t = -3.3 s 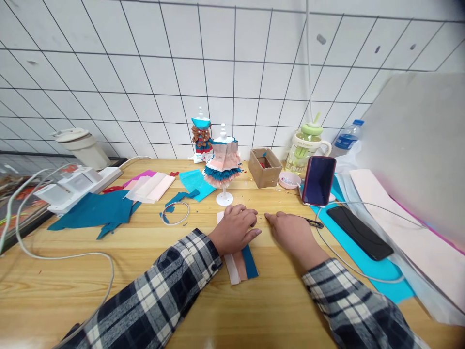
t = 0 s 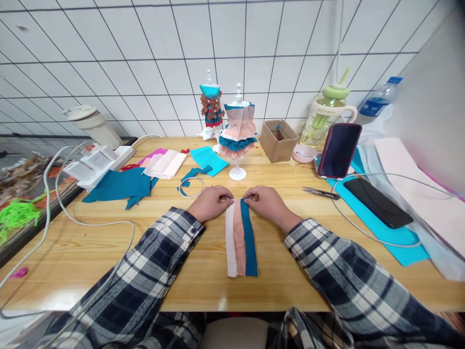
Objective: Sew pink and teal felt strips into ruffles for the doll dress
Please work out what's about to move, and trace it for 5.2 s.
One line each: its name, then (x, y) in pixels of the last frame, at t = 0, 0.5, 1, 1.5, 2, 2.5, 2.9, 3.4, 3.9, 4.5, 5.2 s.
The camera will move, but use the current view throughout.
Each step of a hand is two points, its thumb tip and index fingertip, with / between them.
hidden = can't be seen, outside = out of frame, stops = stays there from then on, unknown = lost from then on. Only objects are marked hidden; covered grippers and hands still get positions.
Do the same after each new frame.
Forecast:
pink, peach and teal layered fabric strip: (240, 237) (246, 239) (243, 238) (241, 240) (240, 217) (238, 218) (239, 221) (241, 233) (241, 233) (241, 233) (246, 237)
left hand: (232, 201)/(233, 201) (231, 201)/(234, 202) (233, 202)/(233, 203) (232, 206)/(235, 207) (234, 197)/(234, 186) (244, 191)/(243, 184) (241, 189)/(242, 190) (246, 195)/(248, 197) (250, 195)/(250, 197) (250, 194)/(250, 195) (244, 198)/(245, 200)
right hand: (246, 201)/(243, 200) (247, 201)/(244, 203) (247, 203)/(244, 204) (258, 205)/(245, 204) (286, 190)/(279, 187) (286, 191)/(284, 191) (284, 187)/(282, 189) (254, 196)/(252, 197) (255, 197)/(251, 196) (254, 195)/(253, 192) (258, 201)/(254, 193)

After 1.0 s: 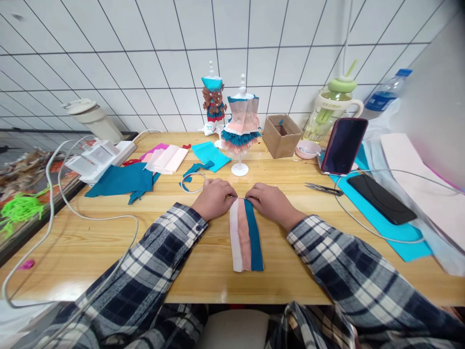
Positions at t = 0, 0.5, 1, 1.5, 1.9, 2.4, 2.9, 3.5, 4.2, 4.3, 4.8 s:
pink, peach and teal layered fabric strip: (245, 234) (243, 235) (242, 212) (241, 214) (241, 217) (243, 228) (243, 228) (243, 228) (248, 232) (247, 231) (247, 235)
left hand: (235, 198)/(236, 199) (235, 202)/(238, 203) (236, 193)/(237, 182) (246, 187)/(245, 179) (244, 185)/(244, 186) (249, 191)/(250, 192) (253, 191)/(252, 192) (252, 190)/(252, 191) (246, 194)/(247, 195) (246, 193)/(247, 194) (243, 197)/(246, 196)
right hand: (250, 198)/(246, 200) (260, 201)/(247, 200) (289, 186)/(281, 183) (289, 187)/(286, 187) (286, 183)/(284, 185) (257, 191)/(254, 192) (258, 193)/(254, 192) (257, 191)/(255, 188) (261, 197)/(256, 189) (263, 196)/(256, 190) (262, 199)/(257, 198)

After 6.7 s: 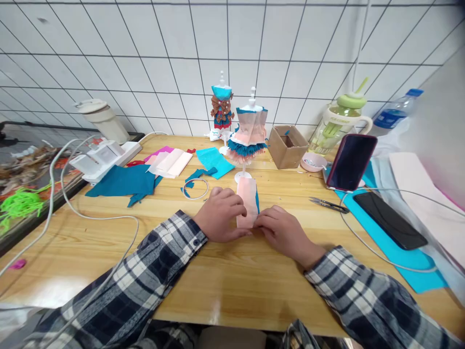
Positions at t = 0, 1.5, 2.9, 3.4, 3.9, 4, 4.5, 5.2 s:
pink, peach and teal layered fabric strip: (247, 203) (252, 204) (274, 302) (258, 264) (257, 257) stops
left hand: (249, 232)/(242, 218) (242, 221)/(237, 222) (240, 195)/(246, 206) (250, 224)/(248, 223) (248, 220)/(248, 218) (246, 219)/(246, 220) (246, 219)/(248, 218) (246, 223)/(249, 227)
right hand: (261, 226)/(255, 228) (261, 224)/(259, 224) (272, 246)/(270, 245) (259, 222)/(255, 223) (259, 217)/(257, 219) (259, 218)/(256, 219) (263, 219)/(259, 219) (272, 222)/(259, 221)

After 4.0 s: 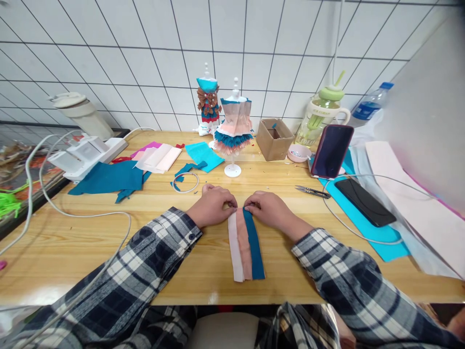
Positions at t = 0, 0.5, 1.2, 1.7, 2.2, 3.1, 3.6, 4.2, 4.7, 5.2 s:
pink, peach and teal layered fabric strip: (245, 243) (245, 243) (245, 244) (247, 244) (245, 197) (235, 212) (240, 192) (243, 195) (251, 185) (237, 197)
left hand: (235, 209)/(235, 210) (234, 209)/(237, 208) (234, 212)/(237, 216) (238, 215)/(238, 216) (216, 178)/(223, 174) (239, 198)/(240, 186) (244, 218)/(238, 198) (243, 215)/(240, 211) (197, 171)/(205, 168) (245, 230)/(238, 218)
right hand: (247, 207)/(245, 208) (251, 208)/(248, 209) (259, 210)/(247, 210) (249, 210)/(248, 210) (273, 181)/(272, 181) (253, 194)/(250, 188) (249, 201)/(245, 200) (252, 209)/(249, 210) (269, 187)/(268, 186) (251, 214)/(248, 216)

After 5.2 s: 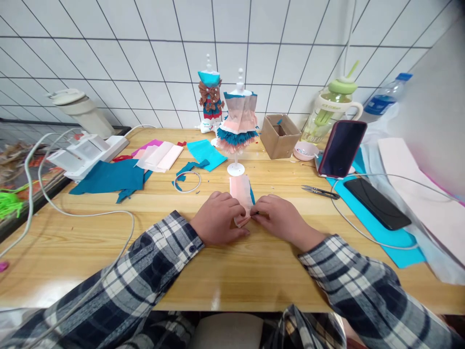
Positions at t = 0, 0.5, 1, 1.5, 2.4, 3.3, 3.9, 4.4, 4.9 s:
pink, peach and teal layered fabric strip: (241, 198) (243, 197) (244, 195) (246, 195) (243, 194) (243, 194) (247, 228) (246, 223) (242, 223)
left hand: (249, 233)/(243, 220) (242, 219)/(243, 217) (241, 213)/(241, 214) (242, 214)/(240, 217) (243, 211)/(241, 213) (247, 210)/(243, 205) (239, 182)/(243, 181) (238, 196)/(238, 193) (234, 196)/(235, 198)
right hand: (256, 215)/(252, 217) (258, 213)/(251, 211) (255, 209)/(250, 212) (255, 208)/(251, 208) (252, 219)/(250, 211) (255, 207)/(250, 206) (251, 195)/(250, 200) (249, 195)/(246, 197) (251, 198)/(246, 190)

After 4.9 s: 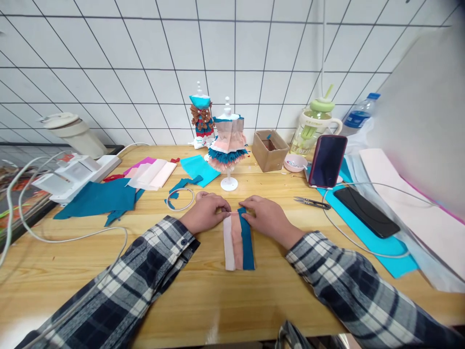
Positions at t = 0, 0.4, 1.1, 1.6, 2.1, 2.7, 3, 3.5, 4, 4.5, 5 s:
pink, peach and teal layered fabric strip: (238, 240) (243, 241) (240, 239) (243, 239) (244, 240) (243, 245) (241, 246) (236, 243) (238, 246) (243, 248) (243, 249)
left hand: (229, 213)/(230, 214) (235, 215)/(237, 206) (232, 215)/(233, 213) (230, 213)/(233, 212) (231, 215)/(233, 215) (234, 217)/(234, 221) (245, 221)/(242, 211) (236, 215)/(234, 216) (237, 216)/(237, 218) stops
right hand: (245, 213)/(240, 205) (247, 213)/(242, 213) (249, 213)/(244, 213) (249, 213)/(244, 213) (250, 214)/(245, 214) (253, 217)/(246, 216) (249, 215)/(245, 217) (279, 197)/(277, 196) (268, 200)/(267, 200) (246, 212)/(245, 214) (243, 219)/(240, 217)

